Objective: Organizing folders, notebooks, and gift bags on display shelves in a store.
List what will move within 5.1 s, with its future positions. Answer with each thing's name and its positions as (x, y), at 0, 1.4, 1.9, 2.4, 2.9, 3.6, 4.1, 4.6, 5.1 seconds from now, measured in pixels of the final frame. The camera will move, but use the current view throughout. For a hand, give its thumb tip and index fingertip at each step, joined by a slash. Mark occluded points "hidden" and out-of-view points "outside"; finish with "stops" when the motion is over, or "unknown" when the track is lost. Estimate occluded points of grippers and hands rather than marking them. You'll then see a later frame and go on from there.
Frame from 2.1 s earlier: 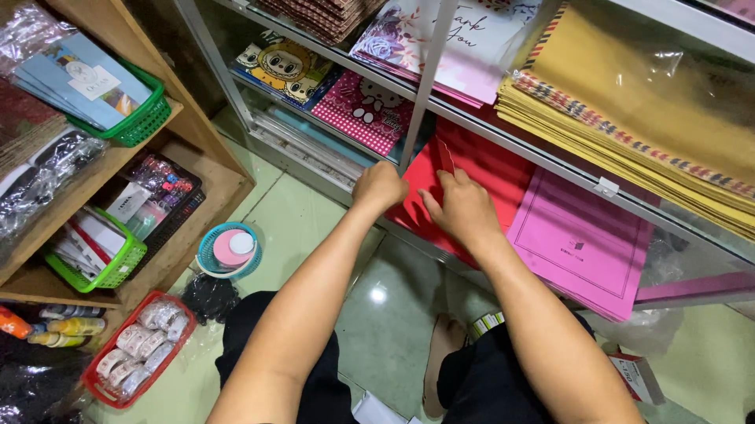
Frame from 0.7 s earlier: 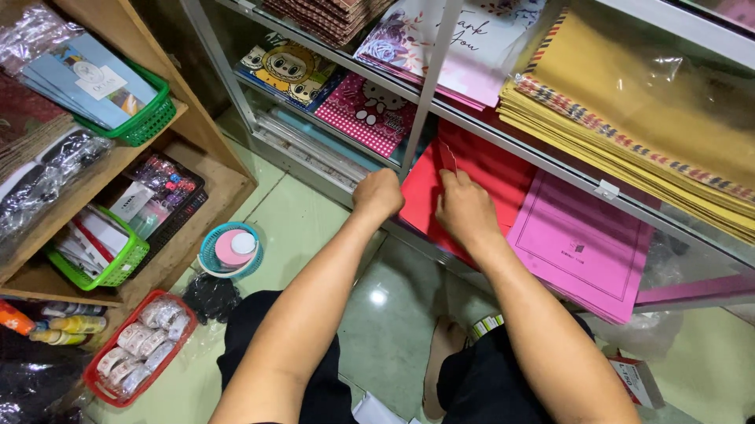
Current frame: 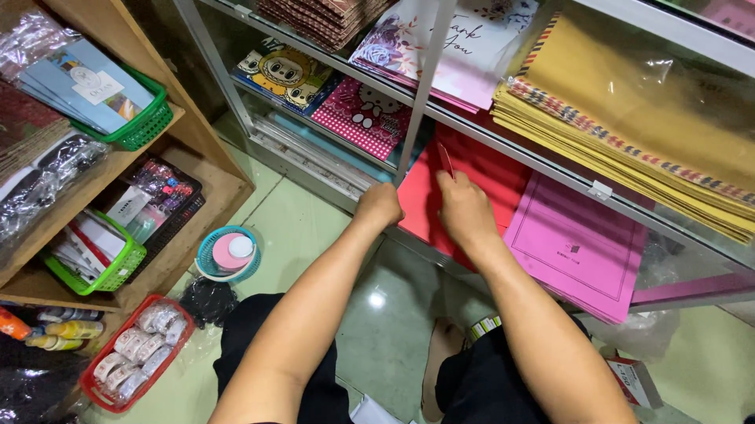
left hand: (400, 214)/(389, 204) (420, 168)/(409, 173) (411, 173)/(397, 168) (415, 164)/(420, 169) (390, 204)/(390, 201) (392, 189)/(390, 186) (417, 166)/(416, 175) (395, 203)/(392, 196) (407, 183)/(392, 177)
right hand: (446, 204)/(440, 176) (418, 204)/(441, 182) (440, 195)/(445, 159) (420, 206)/(440, 178) (441, 211)/(430, 160) (437, 199)/(435, 168) (441, 208)/(447, 159) (441, 210)/(439, 169) (439, 199)/(440, 168)

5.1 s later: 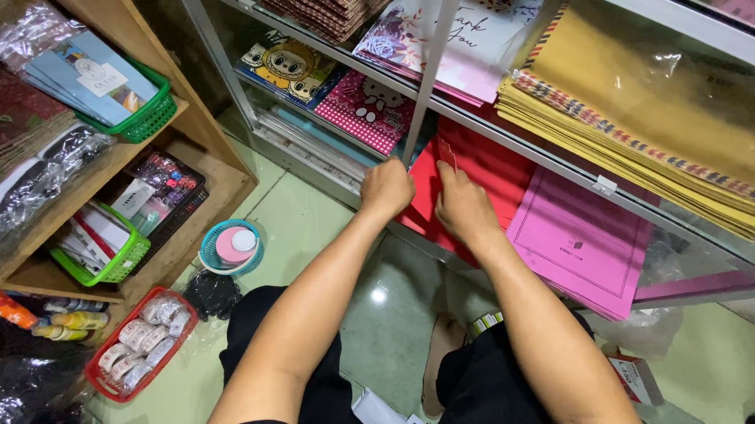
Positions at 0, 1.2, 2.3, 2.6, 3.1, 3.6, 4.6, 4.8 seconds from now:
left hand: (410, 177)/(396, 171) (420, 167)/(409, 164) (411, 172)/(401, 177) (409, 145)/(406, 168) (401, 196)/(399, 193) (427, 157)/(433, 169) (399, 185)/(394, 183) (421, 180)/(410, 180)
right hand: (442, 193)/(443, 162) (424, 196)/(444, 163) (419, 197)/(445, 158) (444, 204)/(450, 152) (446, 198)/(444, 157) (438, 193)/(448, 154) (447, 195)/(444, 156) (429, 185)/(447, 156)

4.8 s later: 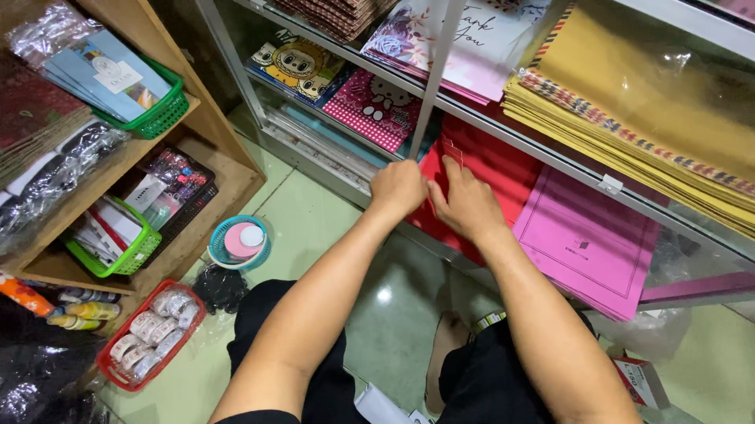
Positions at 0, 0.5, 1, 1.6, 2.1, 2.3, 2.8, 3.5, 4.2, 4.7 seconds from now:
left hand: (425, 179)/(413, 180) (408, 208)/(401, 199) (402, 193)/(400, 188) (424, 182)/(405, 177) (402, 192)/(395, 180) (410, 190)/(401, 184) (427, 150)/(440, 158) (400, 188)/(400, 186) (414, 143)/(429, 163) (403, 193)/(402, 187)
right hand: (433, 185)/(450, 156) (456, 195)/(434, 147) (436, 187)/(445, 161) (457, 189)/(458, 138) (453, 189)/(447, 160) (450, 188)/(447, 160) (446, 189)/(453, 157) (450, 201)/(445, 163) (453, 192)/(450, 157) (449, 190)/(450, 159)

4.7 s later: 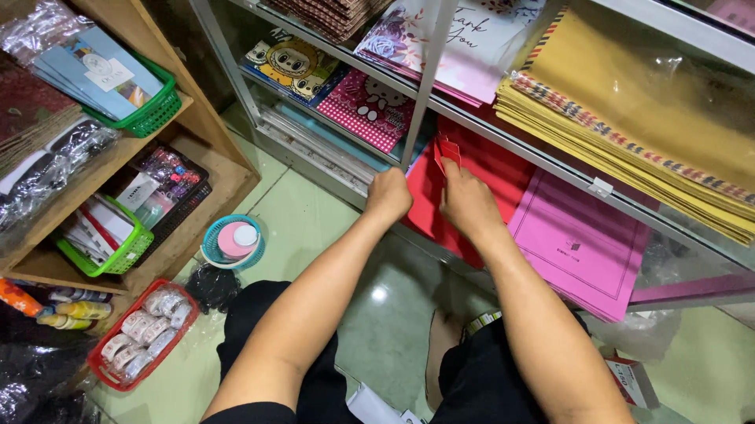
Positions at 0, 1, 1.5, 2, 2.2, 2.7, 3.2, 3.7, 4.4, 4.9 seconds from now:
left hand: (400, 194)/(399, 188) (422, 151)/(432, 163) (397, 197)/(394, 193) (413, 179)/(403, 178) (414, 175)/(401, 177) (418, 175)/(407, 178) (428, 153)/(431, 170) (406, 207)/(401, 201) (420, 180)/(408, 184) (425, 160)/(418, 169)
right hand: (446, 191)/(446, 160) (426, 192)/(443, 160) (446, 193)/(446, 162) (438, 182)/(445, 161) (437, 181)/(444, 161) (435, 182)/(441, 162) (431, 184)/(442, 162) (444, 190)/(445, 162) (435, 185)/(443, 163) (429, 191)/(444, 162)

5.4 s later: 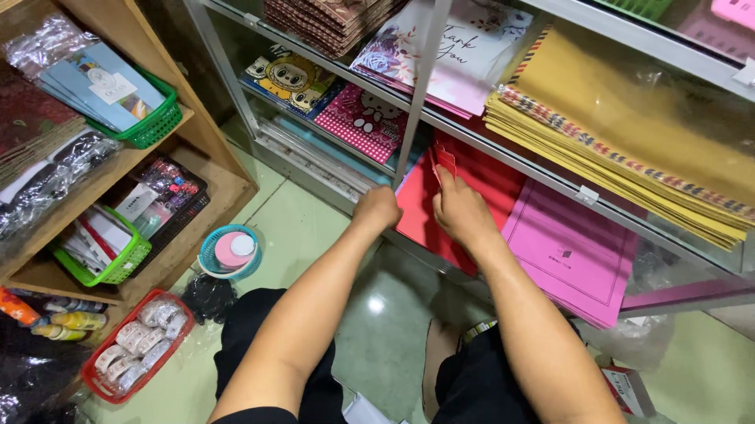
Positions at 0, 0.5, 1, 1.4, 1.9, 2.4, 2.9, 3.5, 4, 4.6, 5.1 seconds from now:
stack of red folders: (461, 198) (462, 199) (461, 199) (463, 197) (466, 196) (476, 187) (479, 185) stops
stack of purple folders: hidden hidden hidden hidden (425, 235) (425, 235) (428, 218) (427, 221) (425, 218) (424, 215) (427, 221)
left hand: (399, 206)/(390, 201) (409, 215)/(392, 205) (393, 210)/(387, 202) (411, 157)/(429, 178) (414, 212)/(388, 190) (424, 168)/(429, 176) (405, 215)/(393, 198) (420, 188)/(415, 200) (400, 215)/(391, 205) (397, 201)/(390, 195) (421, 180)/(417, 187)
right hand: (440, 193)/(442, 165) (439, 194)/(441, 168) (439, 195)/(441, 169) (441, 198)/(442, 166) (440, 198)/(441, 168) (423, 208)/(440, 167) (441, 205)/(442, 167) (433, 198)/(439, 168) (441, 204)/(441, 166) (440, 205)/(438, 169) (426, 199)/(437, 169)

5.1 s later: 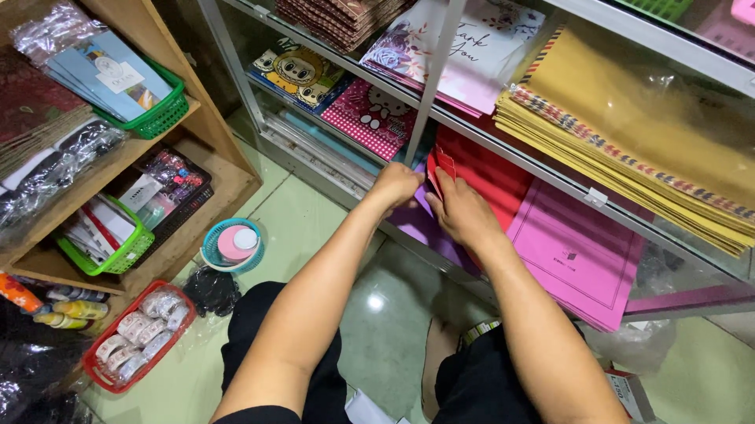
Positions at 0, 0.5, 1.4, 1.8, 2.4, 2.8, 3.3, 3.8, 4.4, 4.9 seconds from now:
left hand: (424, 179)/(419, 186) (411, 217)/(396, 212) (425, 165)/(429, 175) (399, 214)/(397, 208) (424, 174)/(416, 177) (402, 217)/(398, 212) (393, 193)/(391, 188) (413, 157)/(424, 170) (407, 207)/(393, 197) (410, 157)/(412, 160)
right hand: (428, 198)/(440, 168) (446, 202)/(447, 163) (441, 203)/(445, 162) (441, 201)/(446, 161) (430, 202)/(445, 163) (446, 206)/(445, 162) stops

